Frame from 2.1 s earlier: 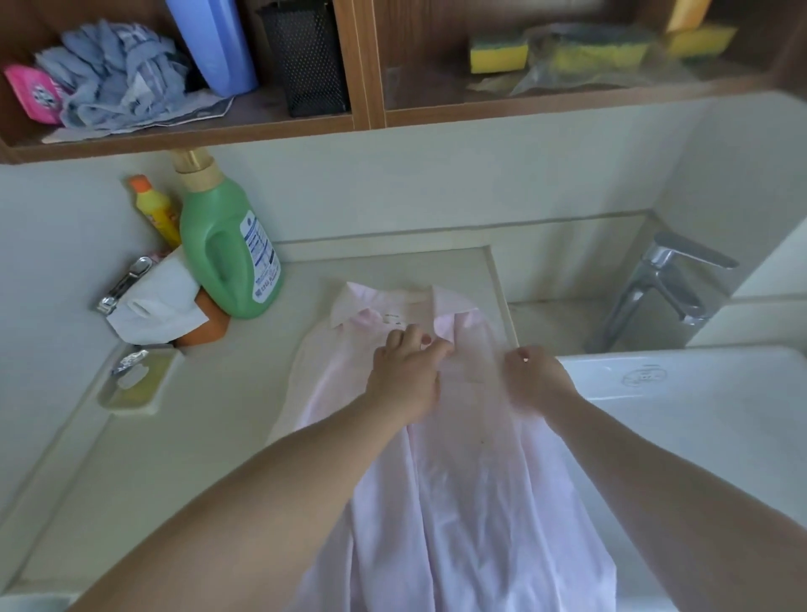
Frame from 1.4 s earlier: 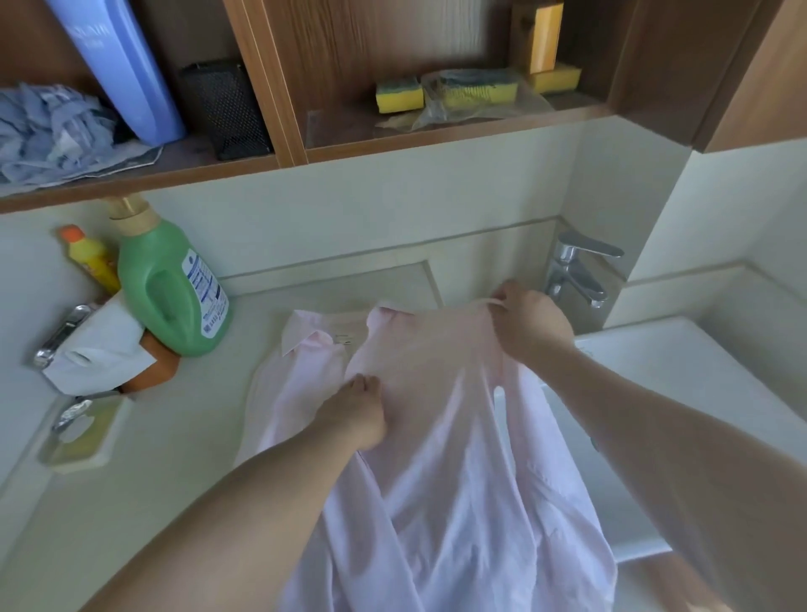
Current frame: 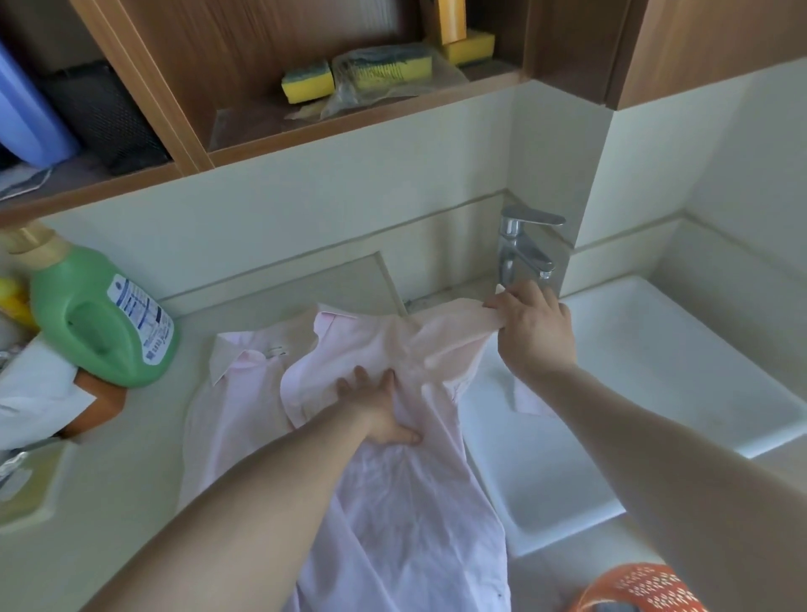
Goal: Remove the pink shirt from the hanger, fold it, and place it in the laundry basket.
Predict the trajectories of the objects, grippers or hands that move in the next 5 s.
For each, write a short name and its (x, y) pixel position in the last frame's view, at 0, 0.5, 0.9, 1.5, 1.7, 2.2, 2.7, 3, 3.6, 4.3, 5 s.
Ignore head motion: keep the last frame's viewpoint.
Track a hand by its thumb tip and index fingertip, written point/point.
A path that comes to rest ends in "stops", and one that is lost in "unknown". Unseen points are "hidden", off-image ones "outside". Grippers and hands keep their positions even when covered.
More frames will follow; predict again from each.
pink shirt: (366, 480) (355, 477) (360, 471) (363, 461) (359, 455) (354, 451) (353, 445) (346, 443) (339, 461) (252, 520) (234, 534)
left hand: (423, 441)/(386, 366) (404, 446)/(378, 369) (455, 390)/(447, 374) (454, 398)/(459, 357) (478, 386)/(461, 345) (457, 406)/(472, 406) (457, 409)/(472, 403) (490, 411)/(484, 408) (408, 385)/(386, 355) (310, 432)/(290, 401) (265, 400)/(296, 441)
right hand: (517, 327)/(493, 304) (529, 416)/(523, 404) (558, 396)/(549, 369) (590, 362)/(585, 363) (632, 329)/(629, 320) (604, 350)/(620, 348) (594, 336)/(596, 315) (603, 377)/(598, 374) (606, 369)/(596, 355) (533, 342)/(521, 325) (383, 418)/(372, 387)

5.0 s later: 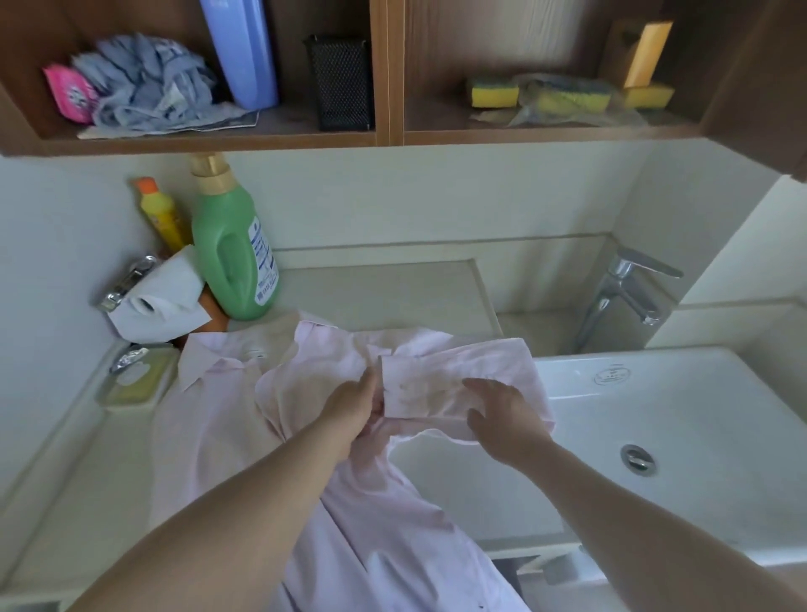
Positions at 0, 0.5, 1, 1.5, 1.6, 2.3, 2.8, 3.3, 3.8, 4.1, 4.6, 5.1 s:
pink shirt: (322, 473) (326, 459) (344, 453) (364, 468) (362, 476) (322, 489) (296, 512) (291, 513) (309, 483) (309, 463) (334, 447) (398, 434)
left hand: (374, 361)/(387, 407) (395, 390)/(394, 394) (428, 397)/(419, 410) (343, 411)/(347, 391) (292, 431)/(286, 399) (142, 461)/(121, 469) (261, 483)/(254, 437) (238, 467)/(227, 448) (409, 431)/(410, 405) (435, 400)/(425, 374) (469, 399)/(441, 356) (480, 371)/(468, 373)
right hand: (476, 409)/(466, 379) (538, 395)/(533, 401) (574, 364)/(565, 364) (422, 363)/(422, 342) (363, 392)/(359, 372) (290, 437)/(308, 410) (324, 432)/(340, 404) (379, 451)/(392, 436) (547, 395)/(544, 410) (543, 387)/(533, 410) (563, 349)/(566, 346) (607, 283)/(596, 278)

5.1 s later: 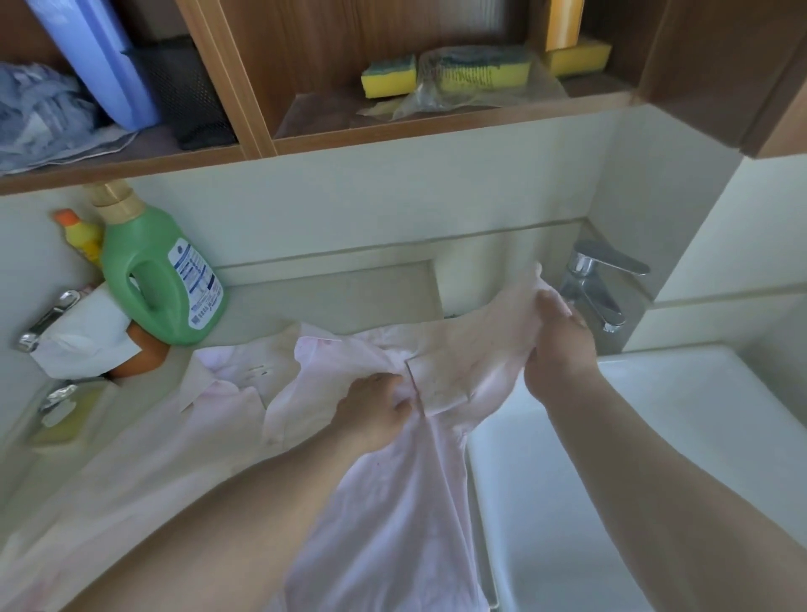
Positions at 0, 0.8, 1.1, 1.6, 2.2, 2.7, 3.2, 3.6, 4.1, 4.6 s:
pink shirt: (296, 480) (248, 551) (262, 540) (275, 516) (353, 465) (341, 484) (296, 552) (261, 586) (275, 570) (282, 567)
left hand: (409, 397)/(402, 396) (251, 445)/(262, 447) (244, 450)/(242, 456) (277, 441)/(267, 418) (338, 383)/(328, 369) (303, 499)/(281, 454) outside/(199, 611) outside outside outside
right hand: (537, 294)/(527, 287) (256, 458)/(269, 440) (405, 447)/(424, 424) (436, 440)/(436, 450) (489, 379)/(489, 383) (470, 401)/(485, 403) (369, 510)/(388, 472) outside/(372, 602) outside/(373, 585) outside/(366, 598)

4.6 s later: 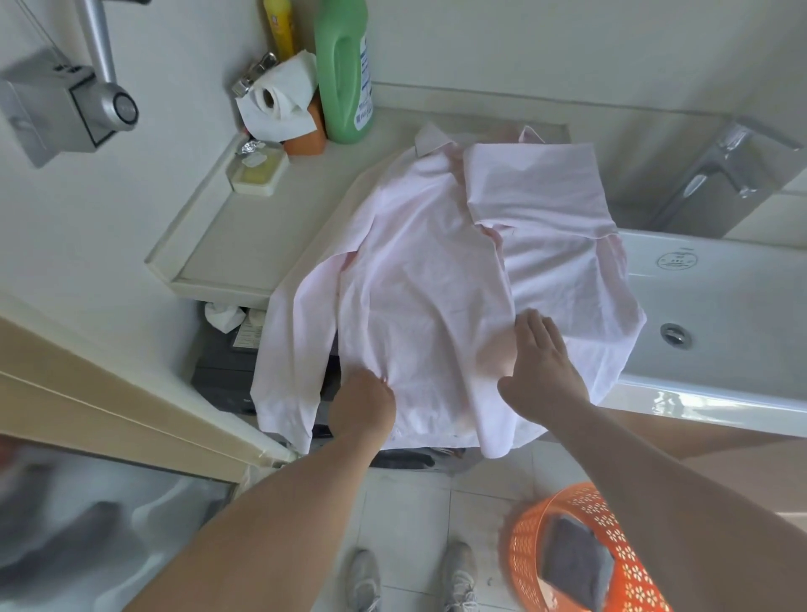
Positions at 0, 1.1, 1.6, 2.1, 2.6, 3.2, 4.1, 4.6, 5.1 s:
pink shirt: (454, 290) (460, 313) (464, 305) (475, 302) (472, 303) (475, 306) (481, 306) (475, 302) (496, 297)
left hand: (380, 380)/(373, 392) (274, 423)/(270, 414) (409, 369)/(411, 325) (474, 346)/(442, 304) (466, 351)/(441, 352) (456, 373)/(433, 329) (478, 342)/(475, 293) (478, 330)/(471, 279) (466, 325)/(467, 282)
right hand: (518, 380)/(521, 317) (529, 359)/(526, 314) (590, 393)/(599, 392) (631, 407)/(629, 407) (623, 422)/(622, 426) (636, 443)/(627, 440) (631, 339)/(638, 343) (675, 300)/(664, 312) (633, 324)/(650, 344)

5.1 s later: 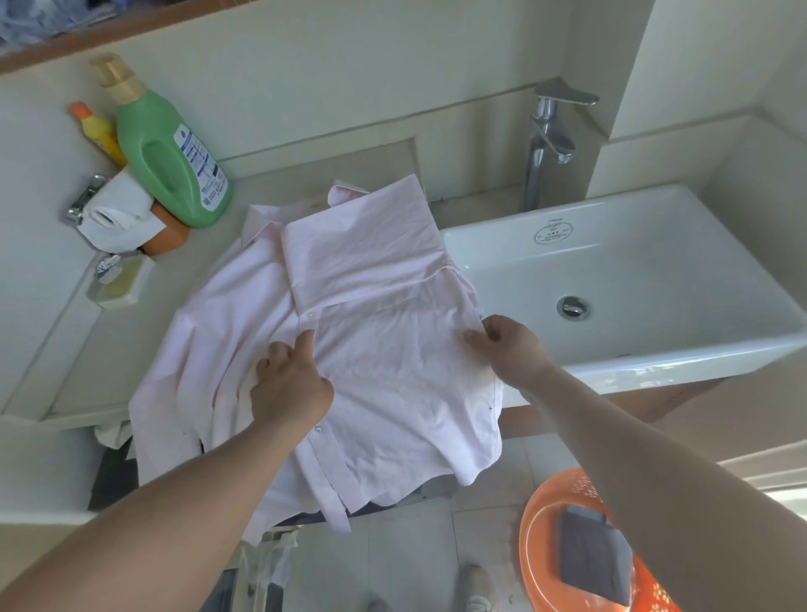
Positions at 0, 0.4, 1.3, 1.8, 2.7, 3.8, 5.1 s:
pink shirt: (325, 347) (330, 356) (283, 356) (279, 343) (324, 319) (323, 281) (260, 293)
left hand: (313, 381)/(308, 336) (320, 388)/(313, 342) (118, 373)/(125, 365) (138, 336)/(128, 338) (295, 275)/(280, 250) (139, 355)/(129, 348) (50, 418)/(56, 409)
right hand: (470, 330)/(488, 346) (492, 353)/(488, 348) (198, 320)/(203, 298) (229, 299)/(255, 270) (321, 246)/(346, 222) (188, 293)/(194, 284) (124, 361)/(126, 363)

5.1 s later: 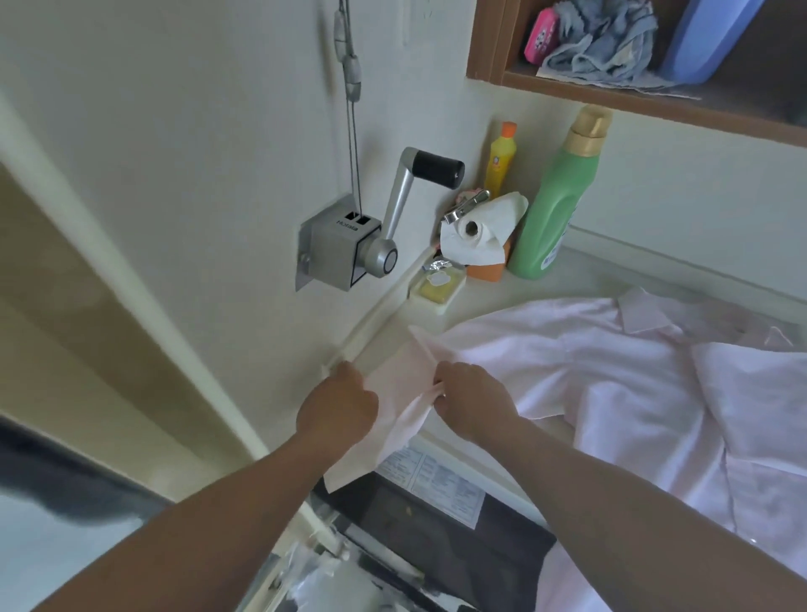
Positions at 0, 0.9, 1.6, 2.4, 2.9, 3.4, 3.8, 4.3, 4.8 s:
pink shirt: (675, 454) (676, 454) (723, 457) (704, 451) (700, 449) (695, 446) (697, 448) (707, 453) (714, 450)
left hand: (355, 394)/(356, 383) (358, 411)/(351, 420) (521, 248)/(513, 255) (470, 371)/(418, 348) (430, 385)/(439, 338) (422, 383)/(435, 353) (416, 368)/(406, 337) (434, 302)/(436, 312) (456, 231)/(451, 233)
right hand: (445, 389)/(441, 389) (447, 409)/(440, 403) (418, 405)/(413, 375) (577, 366)/(589, 353) (563, 374)/(586, 348) (558, 371)/(558, 378) (564, 372)/(561, 382) (589, 388)/(586, 373) (573, 396)/(586, 370)

